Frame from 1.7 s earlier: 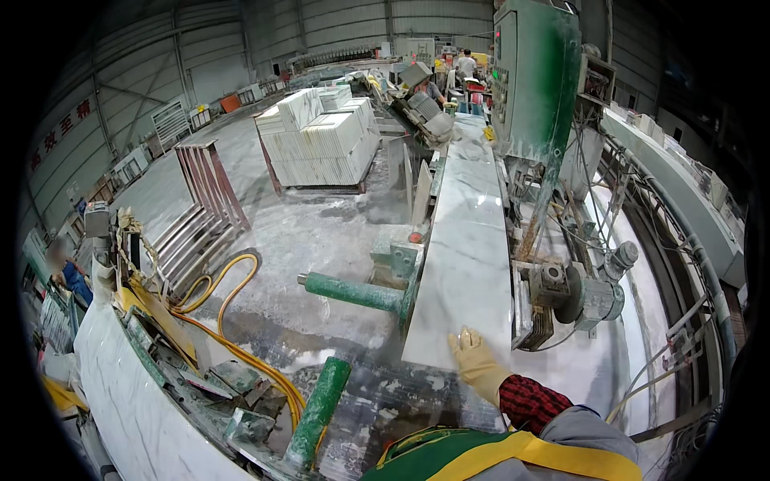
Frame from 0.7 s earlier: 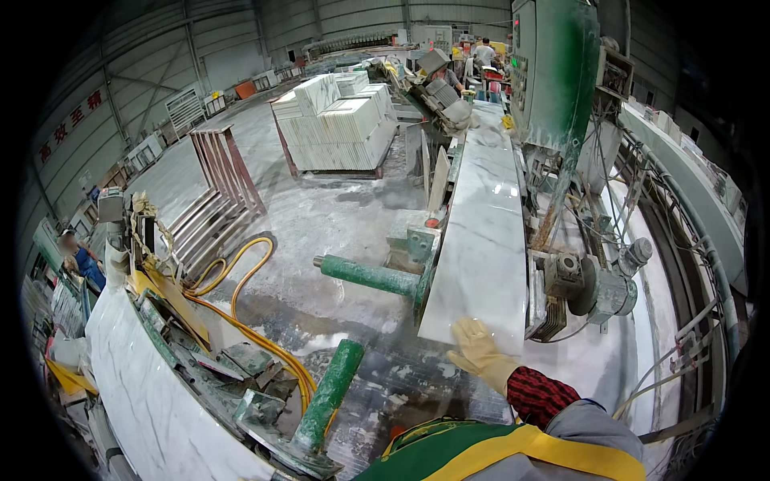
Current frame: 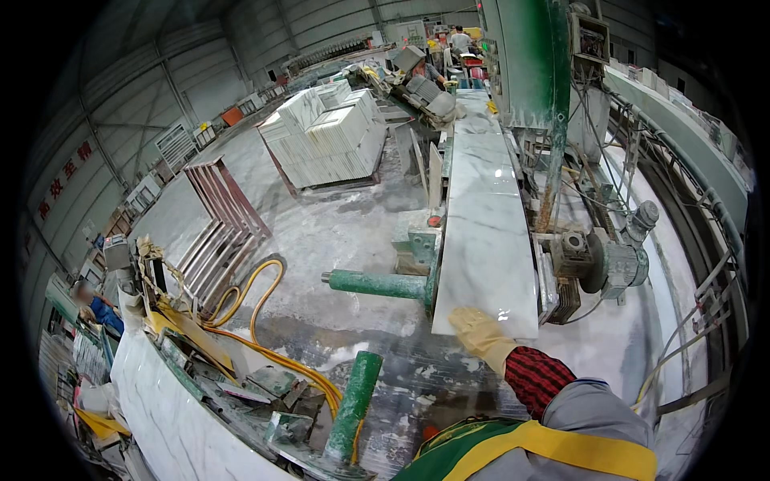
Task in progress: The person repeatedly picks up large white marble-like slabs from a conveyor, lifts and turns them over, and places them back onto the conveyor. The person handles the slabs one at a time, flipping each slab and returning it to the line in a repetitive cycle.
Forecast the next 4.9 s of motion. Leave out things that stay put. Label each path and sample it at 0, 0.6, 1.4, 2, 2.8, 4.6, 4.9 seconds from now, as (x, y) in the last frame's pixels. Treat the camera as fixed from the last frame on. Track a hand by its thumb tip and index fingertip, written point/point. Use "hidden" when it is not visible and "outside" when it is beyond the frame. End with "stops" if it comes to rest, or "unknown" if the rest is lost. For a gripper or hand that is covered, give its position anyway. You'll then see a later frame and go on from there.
white marble slab: (211, 455) (211, 455) outside outside outside outside outside
right hand: (461, 330)/(454, 317) (554, 333)/(551, 320) (465, 404)/(462, 400) outside (260, 466)/(244, 453) outside outside

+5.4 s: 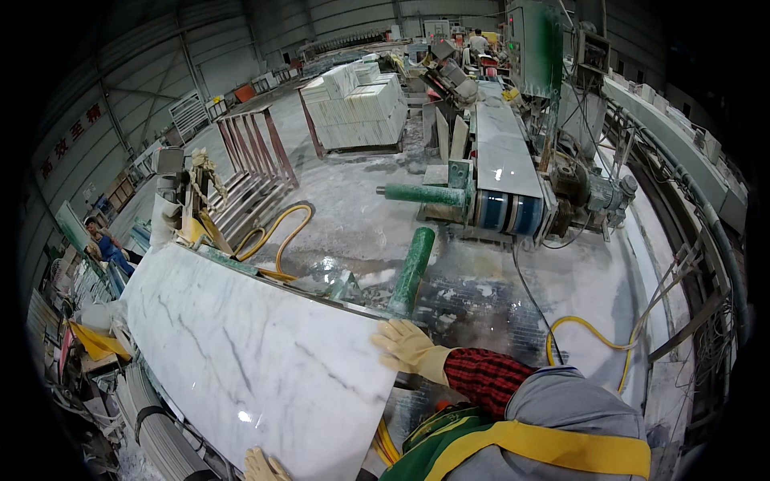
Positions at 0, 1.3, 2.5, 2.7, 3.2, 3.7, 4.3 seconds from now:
white marble slab: (314, 390) (319, 385) (311, 408) (315, 410) (315, 398) (330, 391) (332, 392)
left hand: (273, 459)/(256, 450) (264, 449)/(248, 441) outside outside (293, 479)/(275, 470) (270, 445)/(254, 437) (269, 444)/(254, 436)
right hand: (385, 358)/(376, 339) (392, 359)/(383, 339) (399, 359)/(390, 340) (401, 361)/(392, 341) (402, 362)/(394, 343) stops

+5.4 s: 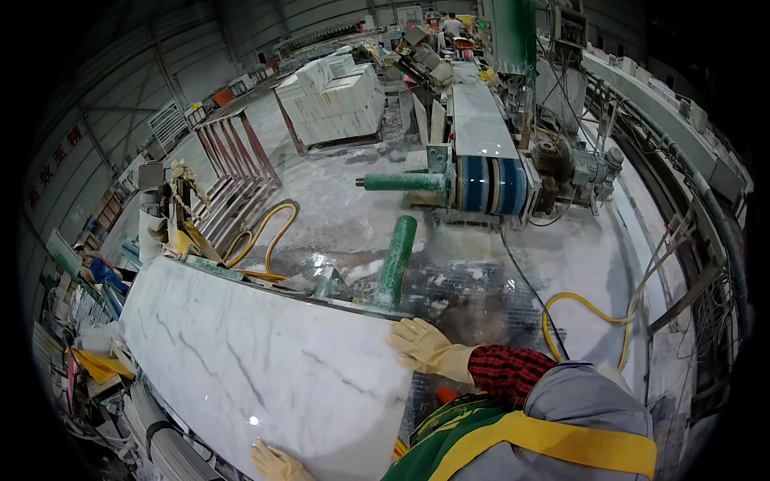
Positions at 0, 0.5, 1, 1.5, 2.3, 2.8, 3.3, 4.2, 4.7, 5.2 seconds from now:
white marble slab: (333, 388) (336, 390) (339, 389) (339, 390) (344, 402) (349, 397) (383, 366) (486, 226) (493, 211) (491, 200)
left hand: (275, 456)/(260, 443) (269, 451)/(260, 446) (271, 453)/(261, 447) (272, 458)/(262, 453) (279, 454)/(267, 451) (292, 438)/(283, 446) (306, 452)/(301, 439) (452, 242)/(448, 256) (458, 225)/(451, 239) (457, 210)/(454, 225)
right hand: (402, 357)/(392, 340) (404, 359)/(394, 341) (407, 360)/(397, 341) (408, 361)/(398, 344) (403, 402)/(404, 406) (407, 394)/(405, 401) (432, 372)/(426, 374) (508, 202)/(511, 207) (527, 210)/(521, 213) (526, 231)/(524, 241)

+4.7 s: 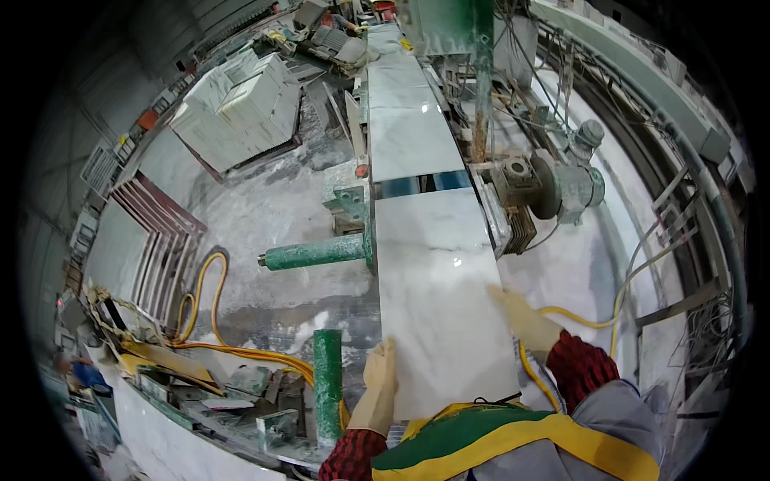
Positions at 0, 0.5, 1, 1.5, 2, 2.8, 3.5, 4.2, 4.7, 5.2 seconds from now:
white marble slab: (443, 301) (438, 276) (435, 263) (434, 256) (433, 251) (431, 246) (432, 246) (414, 245) (427, 236) (428, 229)
left hand: (393, 339)/(389, 344) (389, 313)/(391, 321) (384, 302)/(388, 310) (386, 291)/(387, 299) (385, 291)/(385, 297) (391, 330)/(400, 338) (390, 322)/(403, 327) outside outside outside
right hand: (493, 295)/(484, 289) (491, 322)/(489, 325) (486, 307)/(485, 315) (485, 302)/(483, 304) (485, 295)/(481, 298) (481, 287)/(485, 289) (446, 326)/(432, 307) (439, 321)/(422, 302) (451, 316)/(432, 292) (448, 306)/(433, 288)

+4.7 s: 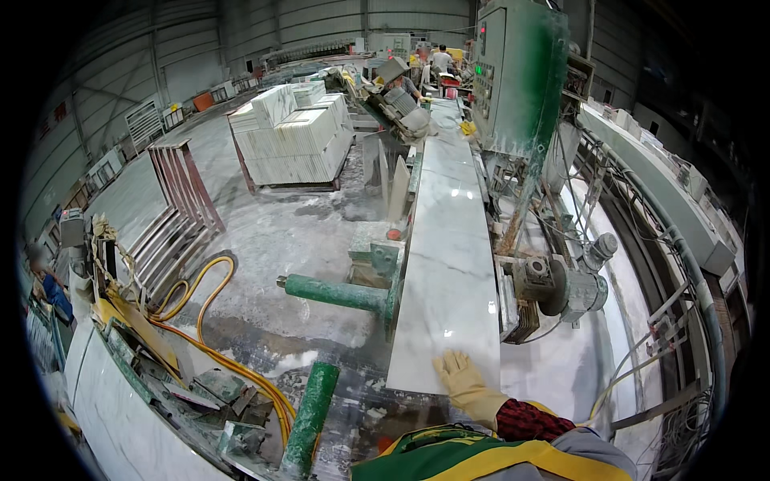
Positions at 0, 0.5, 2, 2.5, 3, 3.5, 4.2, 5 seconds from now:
white marble slab: (448, 308) (449, 302) (448, 294) (449, 290) (448, 286) (449, 285) (449, 280) (450, 275)
white marble slab: (141, 441) (141, 441) (141, 441) (141, 441) (167, 453) (171, 459) (176, 462) (180, 461)
right hand: (449, 382)/(438, 357) (448, 373)/(439, 355) (453, 364)/(442, 341) (452, 358)/(443, 337) (453, 356)/(443, 333) (453, 349)/(443, 330) (427, 361)/(426, 339) (466, 348)/(460, 337)

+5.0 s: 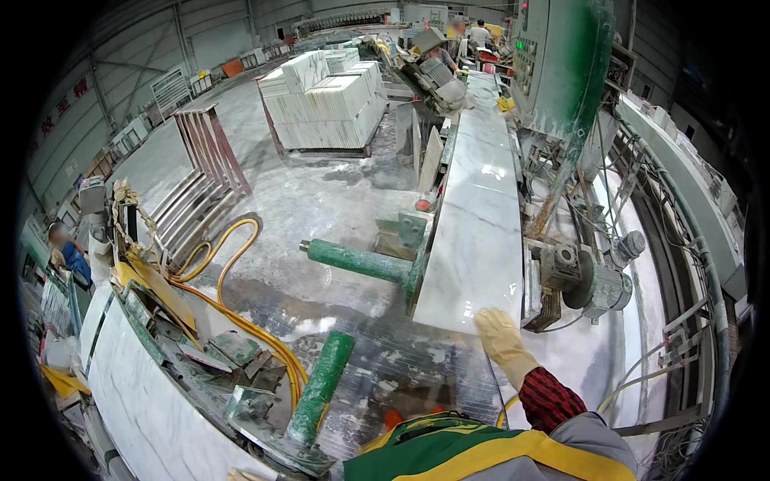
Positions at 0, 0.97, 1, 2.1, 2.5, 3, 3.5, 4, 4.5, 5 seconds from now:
white marble slab: (177, 437) (156, 415) (156, 417) outside outside (217, 476) (219, 479) outside outside outside
left hand: (249, 476)/(236, 474) (227, 468)/(213, 458) (228, 468)/(214, 459) outside outside outside stops
right hand: (483, 330)/(479, 319) (485, 408)/(485, 399) (484, 408)/(484, 399) (458, 464)/(454, 461) (410, 477)/(407, 468) outside outside outside outside outside

